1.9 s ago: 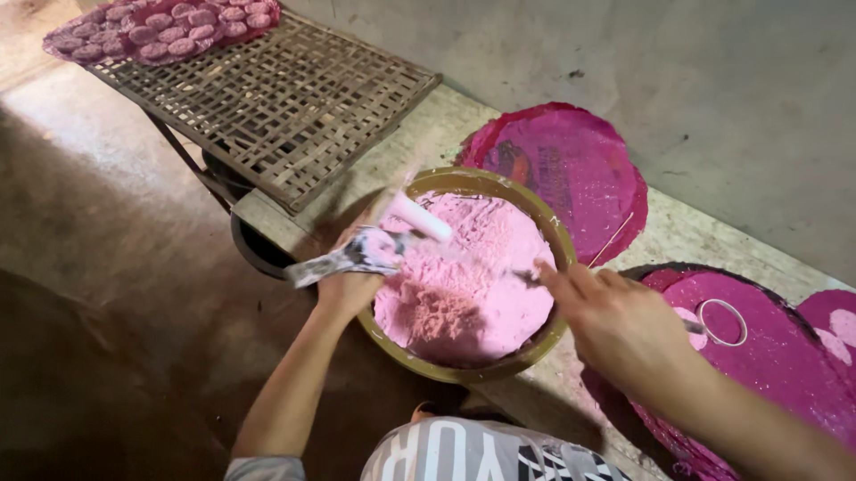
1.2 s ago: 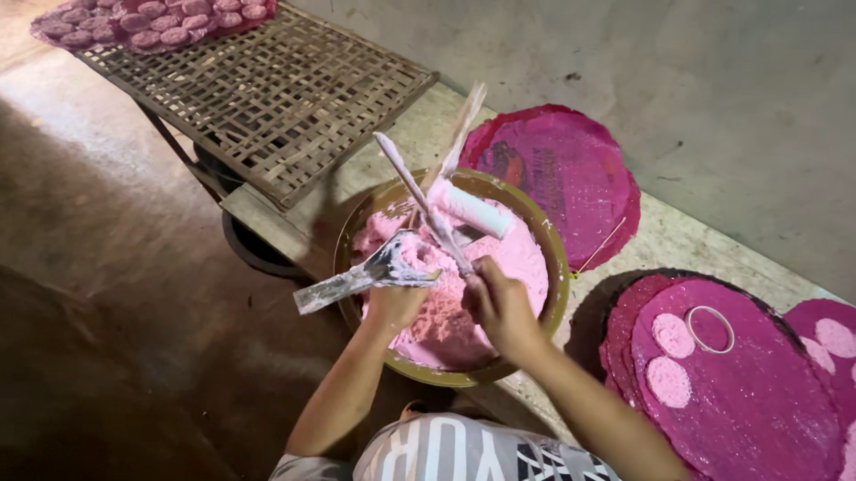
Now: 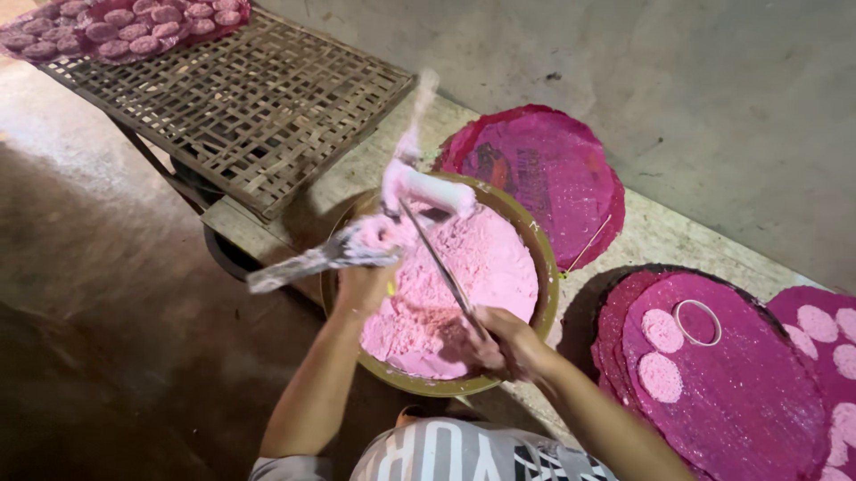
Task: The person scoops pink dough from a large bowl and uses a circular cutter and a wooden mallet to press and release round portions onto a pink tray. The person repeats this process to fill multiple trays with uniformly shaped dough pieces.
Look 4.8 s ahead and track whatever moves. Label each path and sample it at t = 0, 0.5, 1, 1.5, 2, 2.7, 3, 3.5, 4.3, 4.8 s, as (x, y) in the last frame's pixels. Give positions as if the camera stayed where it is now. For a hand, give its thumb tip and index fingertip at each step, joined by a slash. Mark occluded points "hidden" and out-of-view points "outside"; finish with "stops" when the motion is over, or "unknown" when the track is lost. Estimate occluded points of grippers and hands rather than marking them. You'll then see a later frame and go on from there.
wooden dough press with brass cylinder: (383, 224) (386, 211) (387, 210) (400, 220) (398, 226) (422, 240) (358, 232) (416, 263) outside outside
metal knife with wooden handle: (448, 278) (459, 282) (469, 309) (481, 297) (471, 319) (499, 264) (493, 277) (488, 299) stops
left hand: (402, 246)/(398, 240) (396, 233)/(383, 202) (404, 232)/(384, 198) (395, 225)/(387, 178) (406, 246)/(401, 220) (418, 254)/(409, 209) (371, 256)/(365, 231) (400, 311)/(409, 277) outside outside
right hand: (476, 303)/(477, 337) (487, 318)/(479, 288) (492, 324)/(476, 297) (499, 323)/(482, 294) (501, 347)/(489, 318) (530, 285)/(501, 259) (534, 306)/(500, 257) (509, 279)/(498, 240) outside outside

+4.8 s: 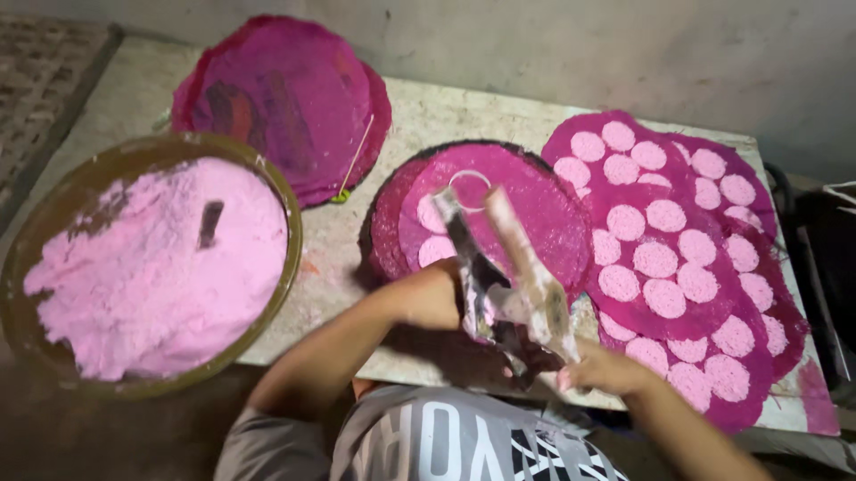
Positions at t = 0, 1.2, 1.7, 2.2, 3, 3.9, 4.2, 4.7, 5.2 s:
wooden dough press with brass cylinder: (511, 301) (546, 252) (556, 250) (443, 254) (423, 188) (421, 176) (423, 173) (441, 179) (502, 203)
white ring mold: (469, 190) (417, 212) (417, 211) (387, 182) (387, 182) (387, 182) (387, 182) (410, 219) (413, 214)
round tray stacked with pink mesh sheets: (481, 230) (450, 216) (461, 223) stops
left hand: (474, 341)/(511, 299) (399, 215)/(387, 194) (398, 204)/(395, 198) (337, 138)/(395, 128) (350, 145)/(361, 150) (348, 126)/(362, 135) (348, 121)/(361, 131) (400, 194)/(412, 186) (395, 240)/(403, 215)
right hand: (559, 375)/(518, 320) (522, 321)/(516, 290) (527, 313)/(535, 280) (493, 252)/(472, 289) (451, 187)/(474, 227) (450, 181)/(467, 209) (453, 183)/(467, 211) (472, 198)/(471, 203) (520, 237)/(493, 240)

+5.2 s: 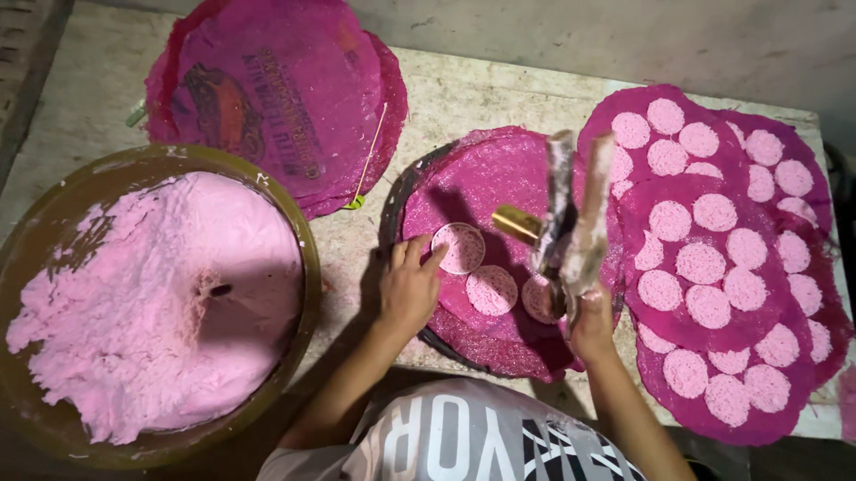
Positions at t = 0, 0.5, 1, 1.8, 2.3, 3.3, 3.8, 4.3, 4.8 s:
wooden dough press with brass cylinder: (568, 243) (617, 264) (613, 276) (622, 276) (607, 275) (467, 186) (467, 166) (550, 147) (562, 455)
white ring mold: (457, 249) (468, 247) (469, 247) (472, 247) (476, 197) (469, 203) stops
left hand: (436, 276)/(445, 247) (457, 268)/(473, 233) (471, 276)/(465, 211) (472, 277)/(470, 219) (472, 213)/(465, 156) (396, 121)/(404, 141) (401, 103)/(408, 123) (495, 143)/(506, 112) (534, 452)/(572, 403)
right hand: (596, 297)/(552, 280) (640, 324)/(591, 295) (639, 330)/(594, 300) (646, 336)/(598, 304) (633, 327)/(586, 300) (502, 186)/(517, 219) (499, 177)/(512, 193) (590, 162)/(600, 163) outside/(653, 407)

